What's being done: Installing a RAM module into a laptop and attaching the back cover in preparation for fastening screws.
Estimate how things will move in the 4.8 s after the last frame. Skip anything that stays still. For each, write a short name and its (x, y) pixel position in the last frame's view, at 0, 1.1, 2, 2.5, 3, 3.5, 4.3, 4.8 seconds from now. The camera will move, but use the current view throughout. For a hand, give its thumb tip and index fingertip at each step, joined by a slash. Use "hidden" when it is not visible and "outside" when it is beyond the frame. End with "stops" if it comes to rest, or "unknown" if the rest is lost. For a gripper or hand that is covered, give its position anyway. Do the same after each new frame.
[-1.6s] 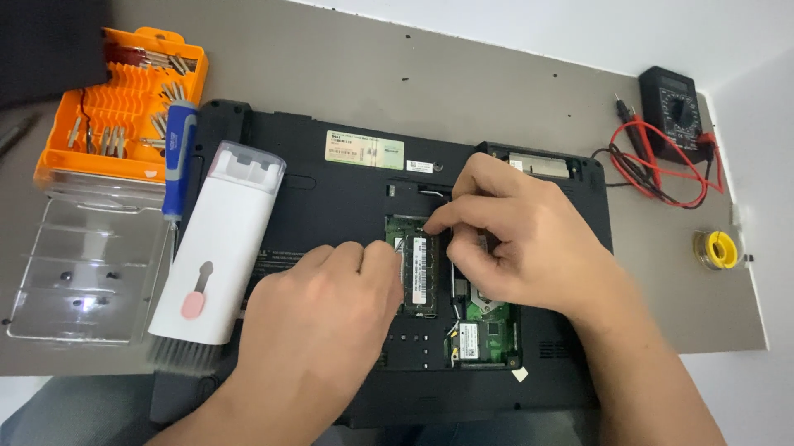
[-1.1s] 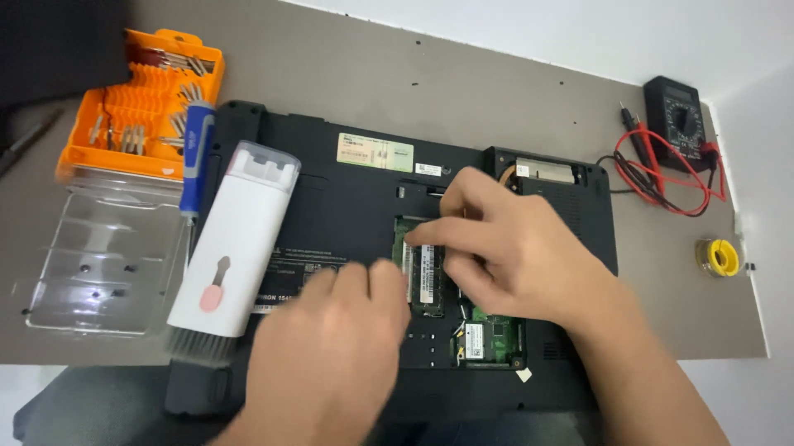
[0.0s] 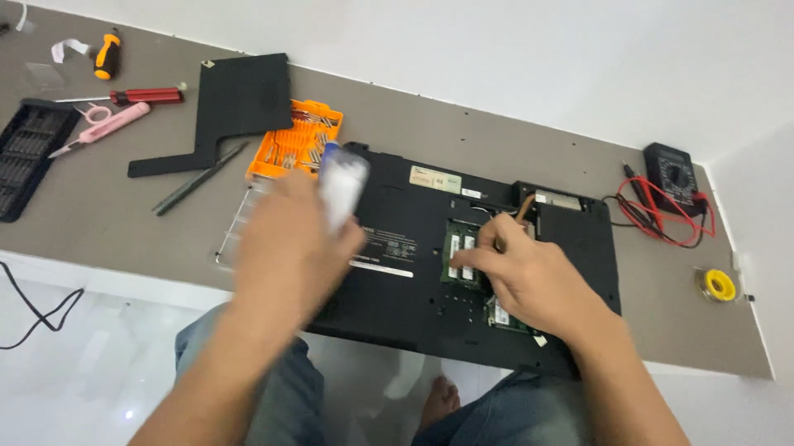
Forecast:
white cleaning brush: (340, 192) (498, 234) (538, 231) (562, 270) (549, 256) (603, 204) (642, 301) (645, 295)
metal tweezers: hidden (292, 197) (233, 204) (202, 196) (197, 191) (197, 188) (200, 202) (201, 208)
left hand: (353, 227)/(314, 204) (331, 203)/(303, 244) (279, 202)/(268, 251) (241, 189)/(251, 229) (232, 180)/(238, 228) (235, 176)/(232, 232) (196, 211)/(190, 209) (239, 147)/(214, 117)
right hand: (490, 263)/(457, 258) (491, 255)/(494, 219) (534, 248)/(557, 223) (561, 288)/(595, 247) (550, 267)/(581, 235) (610, 201)/(655, 182) (680, 278)/(689, 301) unknown

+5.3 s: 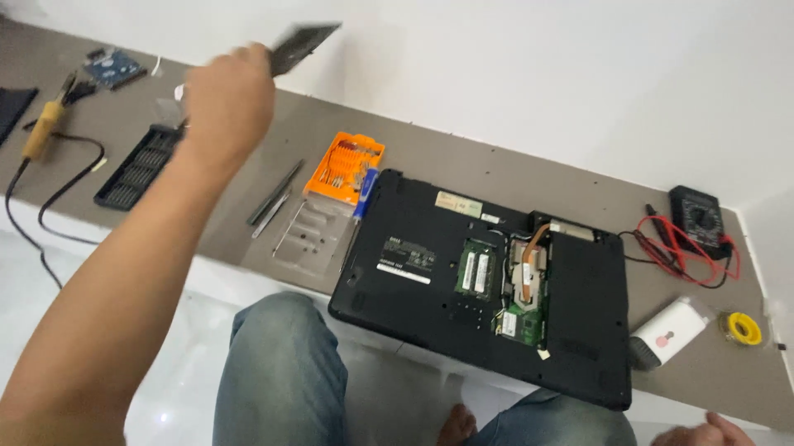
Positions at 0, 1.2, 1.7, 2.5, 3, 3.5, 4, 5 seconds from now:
black laptop back cover: (295, 47) (535, 244) (519, 261) (517, 263) (520, 264) (520, 259) (517, 265) (521, 260)
left hand: (256, 74)/(255, 75) (501, 290)/(500, 257) (490, 311)/(492, 278) (484, 310)/(493, 284) (485, 309)/(500, 290) (482, 306)/(492, 285) (482, 312)/(495, 295) (487, 305)/(497, 292)

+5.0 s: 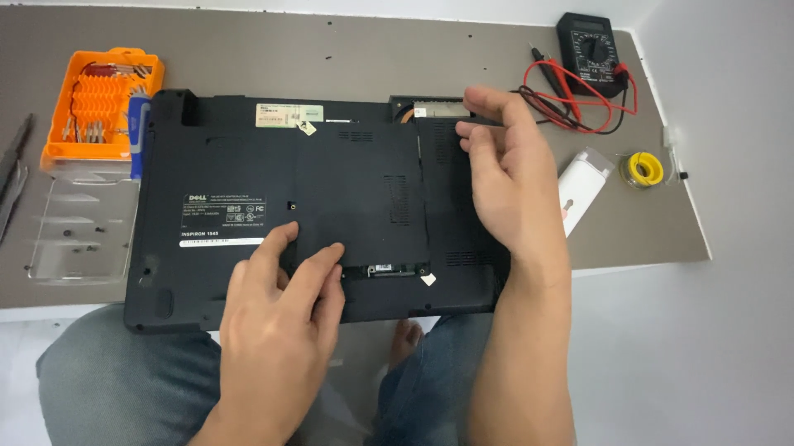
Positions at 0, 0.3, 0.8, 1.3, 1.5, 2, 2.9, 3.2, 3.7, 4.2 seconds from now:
left hand: (330, 271)/(337, 251) (334, 267)/(339, 244) (332, 268)/(340, 243) (333, 270)/(343, 249) (334, 275)/(343, 247) (334, 268)/(343, 243) (332, 277)/(338, 251) (330, 279)/(336, 257) (320, 273)/(323, 252) (323, 283)/(330, 268)
right hand: (484, 131)/(468, 95) (482, 130)/(468, 96) (477, 132)/(463, 101) (478, 133)/(464, 103) (478, 133)/(463, 102) (475, 133)/(460, 104) (469, 134)/(453, 108) (465, 135)/(451, 110) stops

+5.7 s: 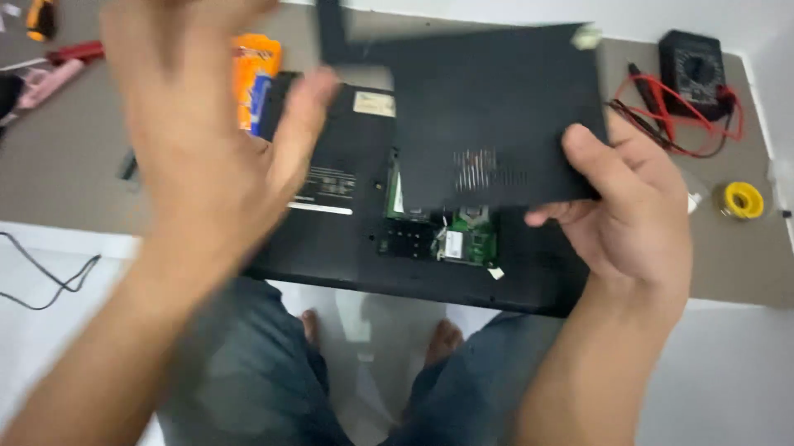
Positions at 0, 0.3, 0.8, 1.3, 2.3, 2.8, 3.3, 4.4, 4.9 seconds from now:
black laptop back cover: (494, 118) (485, 93) (468, 204) (443, 195) (418, 185) (466, 189) (477, 186) (455, 181) (452, 177)
left hand: (345, 87)/(294, 17) (400, 80)/(375, 11) (438, 156)/(444, 109) (379, 113)/(389, 112) (347, 123)/(358, 129) (477, 271)/(473, 175) (487, 269)/(483, 175) (457, 264)/(480, 207) (467, 279)/(486, 229)
right hand: (567, 141)/(549, 135) (505, 191)/(499, 135) (536, 149)/(591, 104) (493, 142)/(518, 124) (446, 146)/(469, 117) (522, 156)/(513, 116) (490, 146)/(520, 93) (472, 170)/(500, 110) (488, 197)/(496, 146)

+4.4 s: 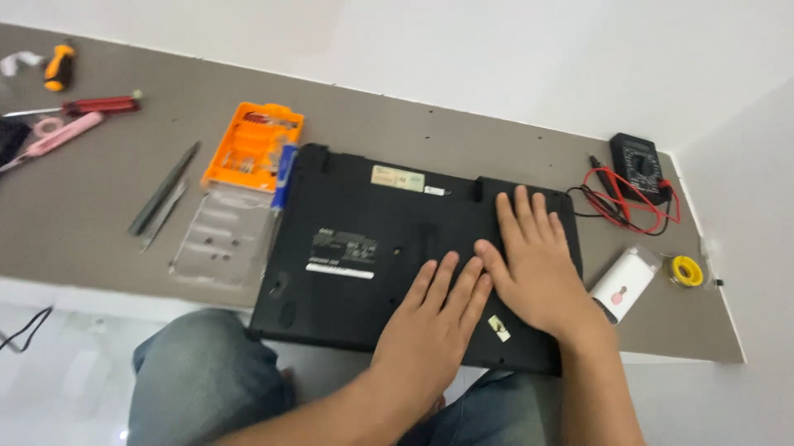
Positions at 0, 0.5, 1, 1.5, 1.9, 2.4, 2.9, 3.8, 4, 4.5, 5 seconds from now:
blue-handled screwdriver: (283, 180) (283, 180) (283, 180) (283, 180) (283, 180) (283, 180) (283, 184) (135, 173) (149, 185) (169, 158) (330, 165)
tiny black screw: hidden hidden hidden hidden hidden hidden hidden (216, 259) (221, 266) (303, 253) (431, 241)
left hand: (468, 329)/(489, 278) (480, 344)/(496, 298) (481, 332)/(494, 293) (486, 336)/(501, 282) (477, 329)/(498, 282) (422, 357)/(420, 314) (290, 154)/(274, 162) (87, 121)/(104, 121) (107, 143)/(124, 146) (86, 87)/(120, 88) (294, 114)/(296, 104)
right hand: (481, 245)/(500, 195) (494, 269)/(499, 225) (494, 274)/(497, 230) (494, 224)/(496, 188) (475, 235)/(471, 191) (423, 283)/(449, 219) (411, 282)/(441, 222) (413, 283)/(445, 223) (412, 283)/(445, 224) (373, 281)/(357, 228) (439, 241)/(426, 246)

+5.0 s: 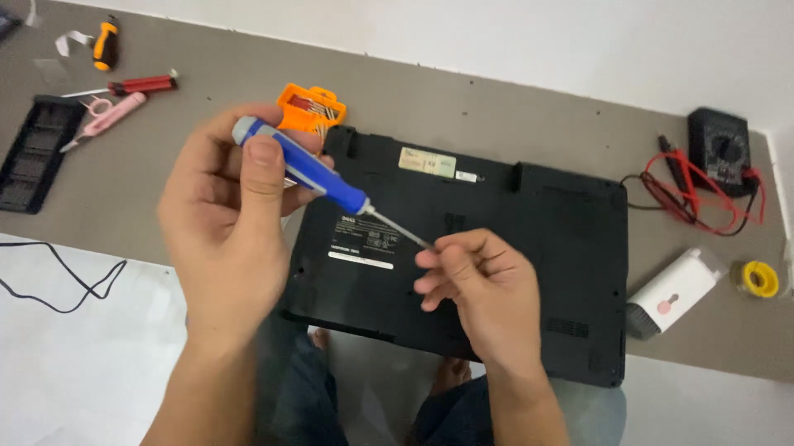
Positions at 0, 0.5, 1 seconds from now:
blue-handled screwdriver: (320, 176) (364, 183) (374, 195)
tiny black screw: (435, 249) (470, 252) (475, 249)
left hand: (265, 137)/(277, 116) (327, 154)/(328, 127) (351, 171)/(336, 142)
right hand: (446, 247)/(433, 249) (481, 243)/(465, 250) (482, 251)/(471, 248)

